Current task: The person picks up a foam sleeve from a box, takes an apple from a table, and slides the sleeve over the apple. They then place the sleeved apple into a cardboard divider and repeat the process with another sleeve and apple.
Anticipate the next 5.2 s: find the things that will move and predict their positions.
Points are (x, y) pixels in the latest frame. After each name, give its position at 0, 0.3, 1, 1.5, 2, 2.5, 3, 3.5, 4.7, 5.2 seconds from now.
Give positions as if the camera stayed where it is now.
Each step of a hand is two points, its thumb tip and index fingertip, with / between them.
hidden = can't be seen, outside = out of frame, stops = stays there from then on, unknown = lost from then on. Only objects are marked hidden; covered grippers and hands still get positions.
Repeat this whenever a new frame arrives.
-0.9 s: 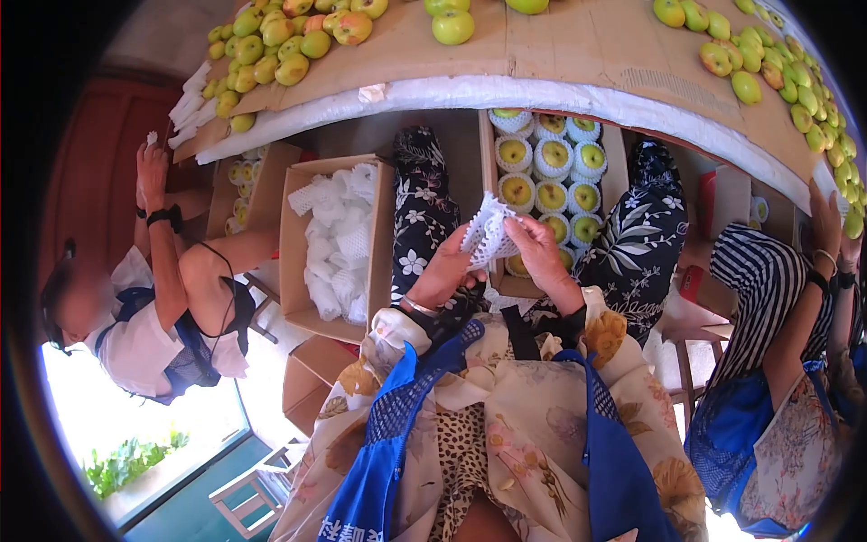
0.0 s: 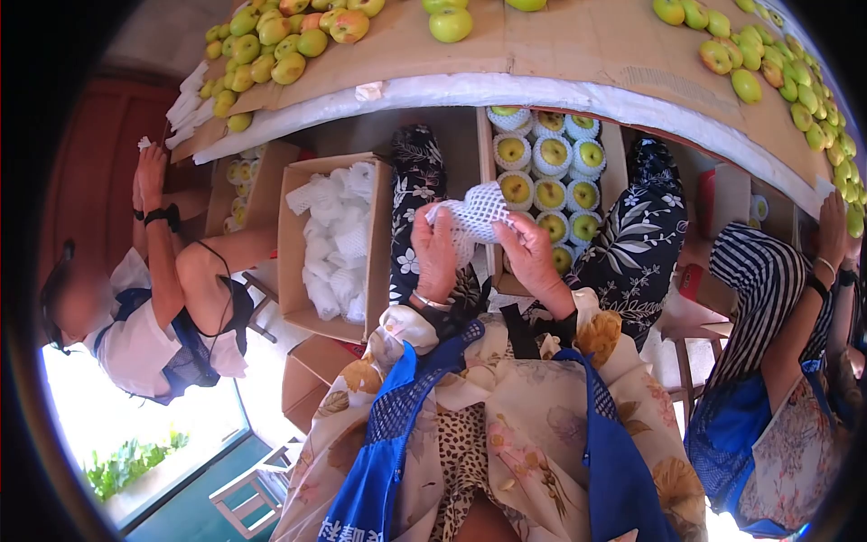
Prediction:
white foam net sleeve: (473, 218) (479, 220) (485, 232) (486, 225) (464, 221) (425, 197) (373, 213) (478, 238) (495, 231) (492, 241)
green apple: (527, 4) (527, 4) (527, 4) (527, 4) (527, 4) (527, 4) (525, 6) (579, 184) (527, 228) (519, 244)
left hand: (446, 211)/(449, 206) (448, 209)/(451, 203) (456, 218)/(456, 219) (503, 248)/(467, 183) (482, 236)/(464, 203) (421, 205)/(421, 184) (372, 216)/(370, 203) (474, 245)/(465, 209) (492, 238)/(492, 229) (485, 248)/(491, 240)
right hand: (494, 231)/(494, 226) (520, 212)/(518, 198) (517, 204)/(515, 205) (485, 210)/(488, 198) (456, 206)/(460, 195) (513, 1)/outside (508, 14)/outside (585, 193)/(561, 168) (541, 229)/(513, 213) (523, 246)/(504, 228)

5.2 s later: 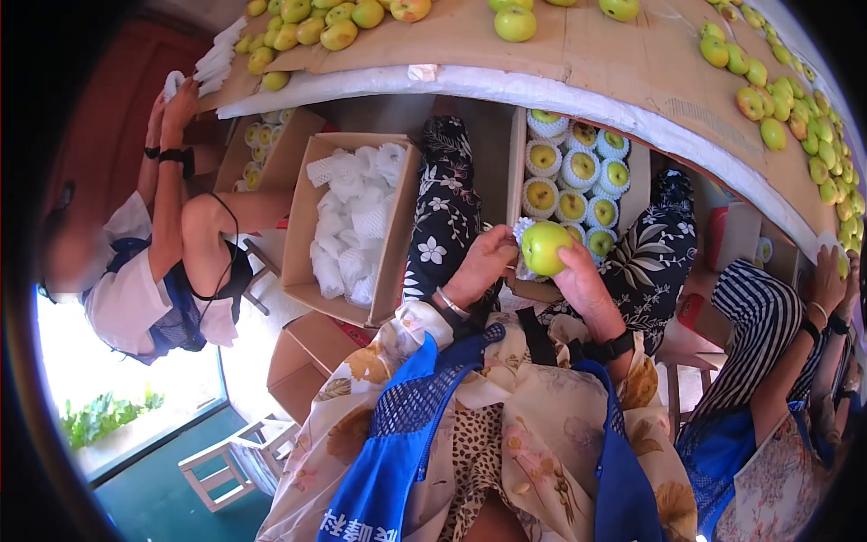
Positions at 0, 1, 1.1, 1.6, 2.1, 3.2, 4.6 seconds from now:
white foam net sleeve: (523, 241) (509, 239) (508, 224) (518, 221) (530, 198) (515, 201) (534, 202)
green apple: (546, 248) (554, 249) (535, 253) (541, 235) (541, 213) (512, 217) (529, 216)
left hand: (516, 247)/(522, 240) (499, 231)/(500, 235) (503, 233)/(503, 236) (510, 240)/(516, 238) (538, 233)/(521, 207) (505, 222)/(499, 194) (511, 217)/(513, 201)
right hand: (557, 250)/(539, 229) (567, 249)/(545, 228) (546, 253)/(530, 230) (528, 259)/(554, 212) (530, 231)/(562, 183) (533, 218)/(533, 211) (534, 234)/(546, 201)

